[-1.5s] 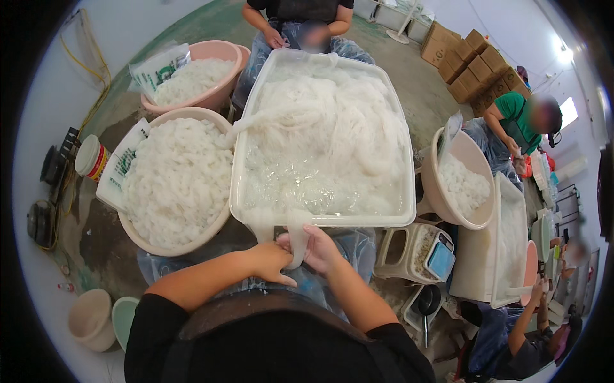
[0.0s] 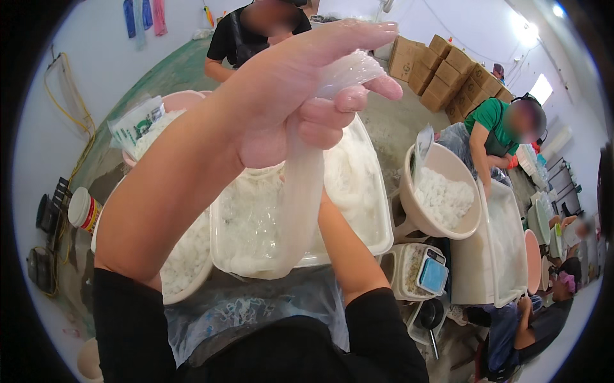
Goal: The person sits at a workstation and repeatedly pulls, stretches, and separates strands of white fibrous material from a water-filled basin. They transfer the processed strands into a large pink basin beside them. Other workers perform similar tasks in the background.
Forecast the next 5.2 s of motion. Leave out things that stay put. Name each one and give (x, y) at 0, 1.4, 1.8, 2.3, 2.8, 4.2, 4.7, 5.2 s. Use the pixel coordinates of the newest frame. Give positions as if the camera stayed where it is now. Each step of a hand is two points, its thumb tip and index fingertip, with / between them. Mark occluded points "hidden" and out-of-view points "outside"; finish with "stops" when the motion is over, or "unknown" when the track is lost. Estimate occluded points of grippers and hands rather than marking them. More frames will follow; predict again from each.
thick bundle of white noodle strands: (307, 153) (296, 160) (265, 183) (290, 150) (282, 217) (317, 132) (296, 175) (281, 153)
left hand: (373, 28)/(396, 95) (236, 175)/(235, 167) (278, 153)/(289, 153) (244, 189)/(249, 182) (300, 172)/(312, 191) (252, 160)/(255, 165) (316, 135)/(329, 153) (288, 161)/(285, 162)
right hand: (284, 178)/(292, 159) (292, 185)/(300, 182) (274, 256)/(265, 236) (298, 162)/(306, 154) (259, 272)/(257, 266) (323, 109)/(326, 105) (269, 230)/(266, 222) (312, 201)/(331, 155)

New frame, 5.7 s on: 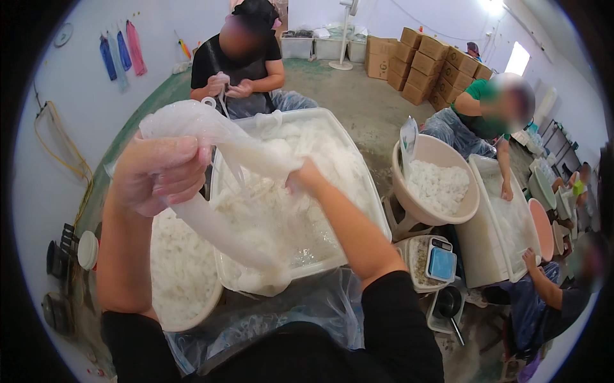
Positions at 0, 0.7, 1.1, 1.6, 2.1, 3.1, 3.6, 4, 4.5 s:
thick bundle of white noodle strands: (206, 129) (253, 251) (254, 205) (235, 193) (206, 149) (199, 158) (286, 210) (237, 151) (298, 212)
left hand: (188, 142)/(204, 163) (288, 221)/(305, 227) (252, 173)/(275, 184) (240, 221)/(247, 211) (183, 173)/(206, 151) (156, 82)/(179, 81) (292, 235)/(271, 202) (189, 94)/(224, 68) (288, 241)/(258, 207)
right hand: (284, 174)/(280, 170) (265, 248)/(269, 241) (271, 268)/(262, 260) (267, 238)/(298, 177) (293, 155)/(292, 156) (293, 241)/(299, 235) (285, 223)/(295, 218) (291, 256)/(293, 250) (296, 225)/(304, 214)

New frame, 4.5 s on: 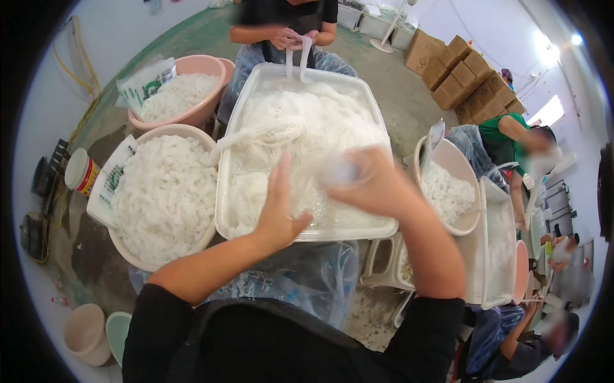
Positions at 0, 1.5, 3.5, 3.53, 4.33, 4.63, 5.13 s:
thick bundle of white noodle strands: (334, 174) (360, 153) (320, 188) (326, 184) (262, 222) (264, 220) (251, 240)
left hand: (303, 201)/(284, 156) (277, 203)/(268, 207) (315, 178)/(318, 150) (321, 175)/(327, 149) (248, 267)/(243, 252) (273, 258)/(272, 241) (253, 261)/(258, 257)
right hand: (330, 187)/(337, 178) (424, 55)/(422, 68) (310, 207)/(318, 179) (311, 202)/(319, 179) (263, 207)/(262, 187) (276, 212)/(281, 197) (261, 206)/(259, 194)

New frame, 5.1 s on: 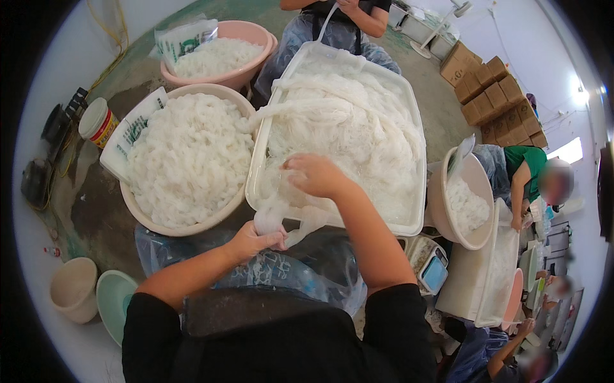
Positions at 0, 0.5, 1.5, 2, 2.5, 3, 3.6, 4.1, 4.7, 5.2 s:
thick bundle of white noodle strands: (278, 215) (332, 103) (314, 177) (381, 96) (306, 171) (303, 175) (342, 176) (302, 185) (332, 161) (319, 198)
left hand: (279, 238)/(284, 234) (256, 17)/(349, 48) (322, 169)/(330, 142) (284, 112)/(288, 100) (311, 129)/(323, 146) (287, 143)/(310, 151) (329, 175)/(333, 157) (285, 154)/(316, 190) (309, 122)/(290, 127) (313, 199)/(314, 163)
right hand: (294, 183)/(292, 170) (337, 184)/(334, 166) (307, 211)/(315, 209) (415, 116)/(406, 103) (310, 221)/(307, 201) (379, 178)/(371, 181) (356, 176)/(322, 189) (360, 177)/(343, 194) (380, 105)/(376, 120) (316, 244)/(338, 224)

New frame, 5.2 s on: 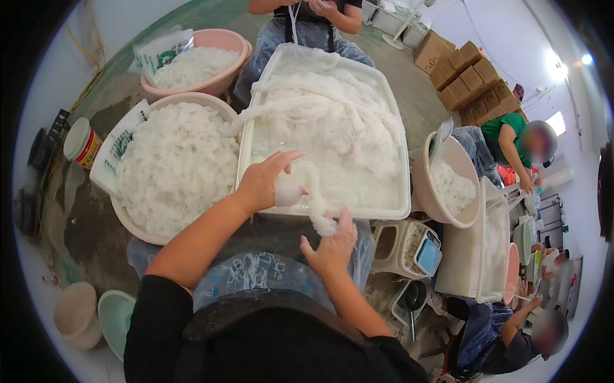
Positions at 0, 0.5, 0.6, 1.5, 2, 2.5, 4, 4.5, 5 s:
thick bundle of white noodle strands: (307, 191) (308, 201) (300, 204) (288, 210) (288, 209) (295, 207) (259, 180) stops
thin bunch of white noodle strands: hidden hidden hidden hidden hidden (269, 225) (244, 202) (250, 214) (220, 225)
left hand: (302, 192)/(299, 157) (304, 185)/(305, 180) (304, 183)/(309, 177) (276, 223)/(277, 225) (278, 228)/(280, 230) (259, 214)/(268, 216) (238, 195)/(248, 199) (244, 222)/(241, 216) (203, 190)/(215, 198)
right hand: (309, 237)/(329, 216) (298, 205)/(294, 197) (290, 202)/(283, 201) (286, 231)/(280, 234) (283, 233)/(281, 238) (287, 227)/(285, 225) (252, 225)/(250, 210) (257, 230)/(258, 224) (254, 238)/(257, 239)

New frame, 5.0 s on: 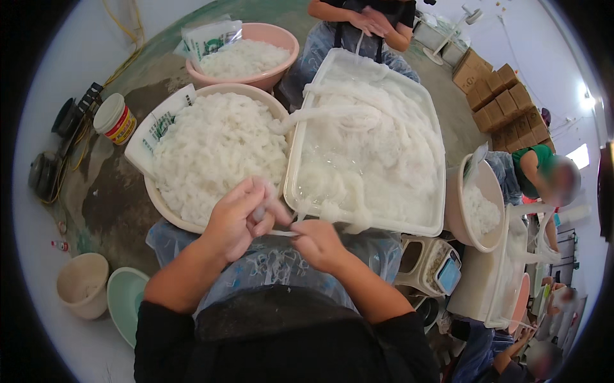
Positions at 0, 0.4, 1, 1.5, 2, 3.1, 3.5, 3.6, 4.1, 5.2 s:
thin bunch of white noodle strands: (269, 222) (302, 244) (292, 216) (275, 216) (283, 232) (321, 149) (301, 203) (310, 199) (292, 197) (267, 209)
left hand: (258, 186)/(269, 196) (308, 255)/(320, 238) (288, 226)/(291, 218) (267, 188)/(275, 197) (281, 209)/(294, 219) (366, 85)/(370, 95) (309, 172)/(324, 184) (299, 197)/(304, 209) (298, 193)/(312, 199) (266, 202)/(270, 208)
right hand: (301, 239)/(302, 240) (353, 234)/(343, 236) (296, 228)/(299, 224) (293, 251)/(294, 248) (288, 268)/(277, 257) (305, 247)/(307, 233) (314, 218)/(313, 216) (325, 215)/(321, 219) (296, 223)/(290, 218) (303, 229)/(303, 226)

